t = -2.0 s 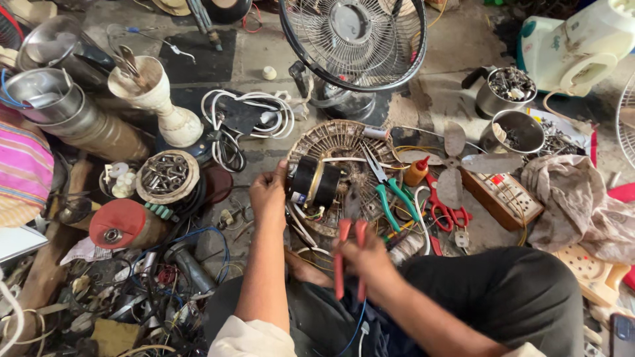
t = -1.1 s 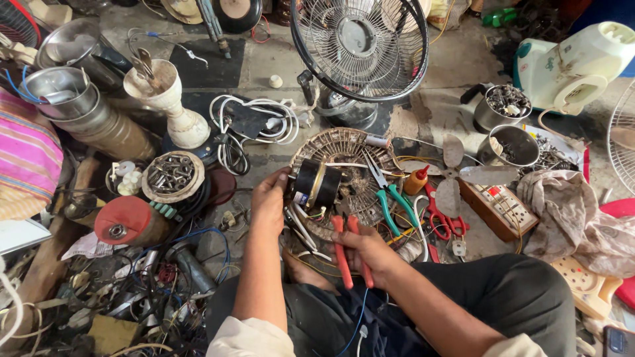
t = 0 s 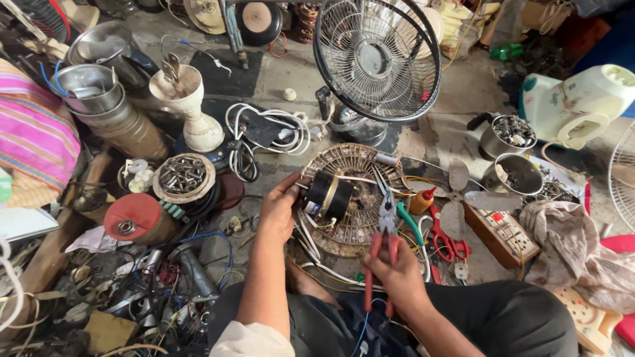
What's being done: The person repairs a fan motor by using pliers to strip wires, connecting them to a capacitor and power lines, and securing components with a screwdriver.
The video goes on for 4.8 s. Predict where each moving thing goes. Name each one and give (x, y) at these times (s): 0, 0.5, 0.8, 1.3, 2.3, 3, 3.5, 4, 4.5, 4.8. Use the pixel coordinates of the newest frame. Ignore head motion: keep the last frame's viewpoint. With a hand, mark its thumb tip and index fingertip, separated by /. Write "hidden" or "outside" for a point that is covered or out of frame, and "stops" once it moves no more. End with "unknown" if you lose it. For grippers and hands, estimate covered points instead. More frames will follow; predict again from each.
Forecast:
black fan motor with brass flange: (328, 195) (322, 198) (320, 196) (322, 200) (308, 189) (308, 199) (353, 200) (351, 201) stops
red-handled combination pliers: (383, 243) (376, 338) (381, 301) (373, 225) (403, 206) (381, 220) (368, 240) stops
left hand: (296, 186)/(300, 175) (294, 181)/(289, 181) (293, 182)/(298, 187) (296, 184)/(297, 190) (265, 181)/(294, 166) (266, 183)/(291, 175) (314, 180)/(324, 179) (311, 180)/(314, 183) (314, 179)/(323, 181) (314, 183)/(324, 182)
right hand: (367, 257)/(374, 240) (382, 343)/(384, 333) (379, 326)/(383, 299) (357, 232)/(371, 220) (383, 196)/(382, 191) (353, 218)/(356, 210) (385, 204)/(349, 206) (383, 207)/(349, 209) (383, 207)/(350, 205) (377, 207)/(354, 206)

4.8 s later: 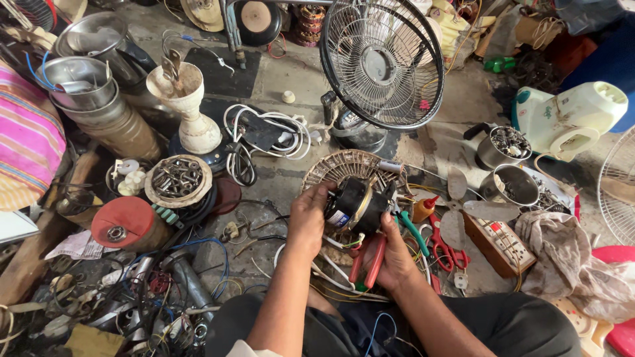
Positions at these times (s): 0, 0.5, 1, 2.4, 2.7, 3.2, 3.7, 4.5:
black fan motor with brass flange: (357, 205) (346, 205) (327, 193) (336, 196) (337, 199) stops
red-handled combination pliers: (373, 248) (371, 236) (423, 248) (419, 217) (424, 193) (418, 192) (423, 212) (426, 216)
left hand: (324, 187)/(334, 186) (315, 183)/(329, 183) (306, 180)/(321, 176) (311, 183)/(324, 177) (315, 186)/(327, 181) (316, 188)/(330, 184) (313, 184)/(325, 178) (312, 182)/(327, 175)
right hand: (388, 214)/(363, 211) (374, 211)/(356, 213) (419, 286)/(420, 267) (450, 250)/(438, 217) (463, 219)/(443, 184) (459, 217)/(437, 186) (460, 255)/(436, 211) (462, 262)/(444, 227)

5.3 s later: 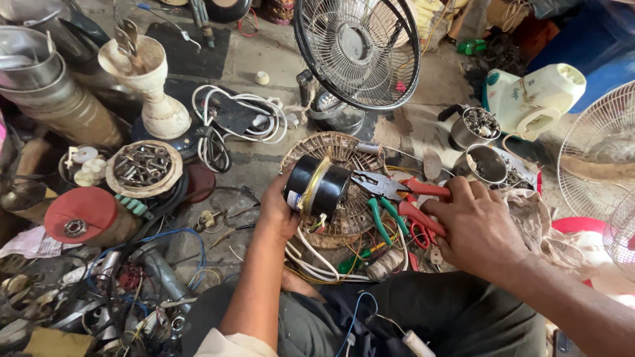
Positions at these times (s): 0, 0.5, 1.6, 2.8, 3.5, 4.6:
red-handled combination pliers: (403, 195) (404, 197) (393, 217) (398, 216) (385, 221) (387, 232)
right hand: (440, 237)/(424, 204) (434, 234)/(414, 196) (422, 254)/(393, 220) (424, 246)/(399, 210) (421, 246)/(410, 224) (416, 267)/(398, 239)

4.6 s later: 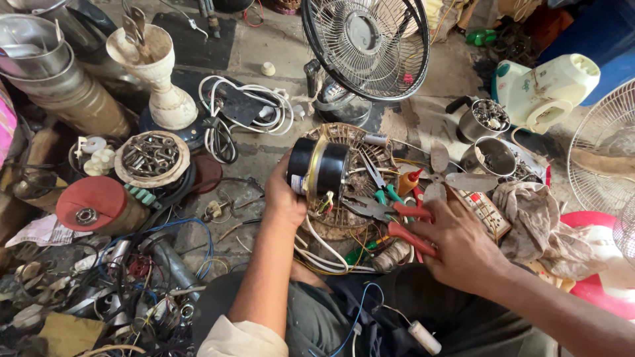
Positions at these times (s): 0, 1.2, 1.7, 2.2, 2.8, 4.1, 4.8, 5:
black fan motor with brass flange: (317, 169) (321, 174) (326, 173) (329, 172) (329, 173) (325, 162) (343, 163) (343, 165)
red-handled combination pliers: (393, 217) (396, 214) (396, 219) (398, 223) (401, 230) (366, 177) (368, 192) (370, 198)
left hand: (291, 154)/(303, 147) (293, 161)/(308, 157) (300, 160)/(313, 159) (302, 157)/(314, 155) (301, 154)/(315, 149) (306, 147)/(299, 145) (327, 155)/(327, 151) (337, 158)/(328, 152)
right hand: (422, 253)/(403, 225) (437, 242)/(420, 213) (430, 249)/(414, 225) (437, 263)/(417, 231) (428, 270)/(417, 237) (351, 181)/(342, 173) (367, 173)/(345, 177) (366, 178)/(345, 179)

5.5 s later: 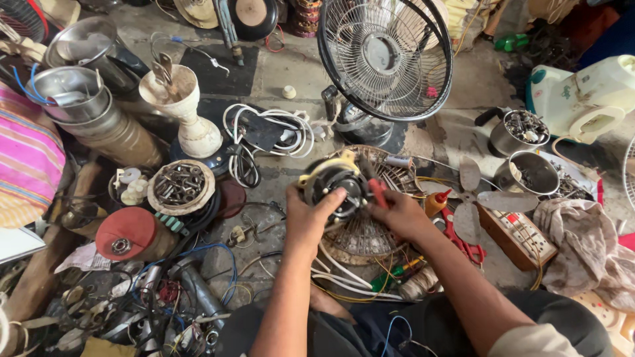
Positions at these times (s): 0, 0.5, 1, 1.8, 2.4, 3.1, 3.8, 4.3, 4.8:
black fan motor with brass flange: (335, 187) (334, 178) (334, 178) (313, 182) (309, 186) (310, 175) stops
red-handled combination pliers: (375, 186) (374, 181) (374, 184) (363, 192) (357, 184) (355, 213) (332, 221) hidden hidden
left hand: (337, 190)/(314, 177) (354, 190)/(310, 177) (353, 192)/(310, 176) (297, 180)/(294, 170) (296, 181)/(290, 177) (277, 177)/(285, 173) (278, 182)/(286, 183) (299, 183)/(283, 177) (301, 182)/(285, 177)
right hand: (366, 208)/(374, 198) (364, 201)/(368, 190) (364, 190)/(355, 202) (362, 221)/(373, 188) (360, 197)/(369, 178) (352, 231)/(363, 217) (334, 234)/(347, 217) (354, 189)/(349, 209) (335, 202)/(344, 185)

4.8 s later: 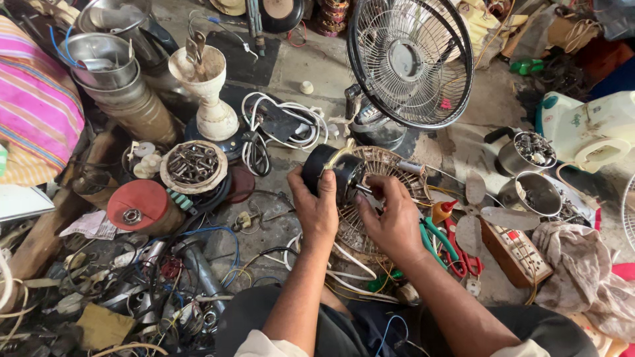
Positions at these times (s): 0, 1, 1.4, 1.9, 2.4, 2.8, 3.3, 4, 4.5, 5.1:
black fan motor with brass flange: (333, 174) (339, 176) (340, 175) (342, 172) (344, 176) (346, 177) (334, 172) (338, 182) (360, 183) (368, 177)
red-handled combination pliers: hidden hidden hidden (394, 244) (387, 237) (381, 232) (375, 226) (372, 340) (394, 339) (394, 331)
left hand: (328, 174)/(309, 168) (335, 177)/(317, 168) (335, 176)/(317, 169) (346, 178)/(316, 164) (343, 176)/(317, 167) (346, 179)/(318, 169) (336, 171)/(307, 161) (333, 154)/(330, 156) (357, 155)/(339, 148) (317, 197)/(306, 181)
right hand: (360, 198)/(371, 182) (366, 191)/(365, 202) (367, 197)/(371, 192) (402, 181)/(374, 211) (370, 203)/(375, 196) (390, 183)/(379, 210) (378, 257)/(382, 221) outside/(377, 321) (400, 350)/(398, 322) (414, 314)/(413, 308)

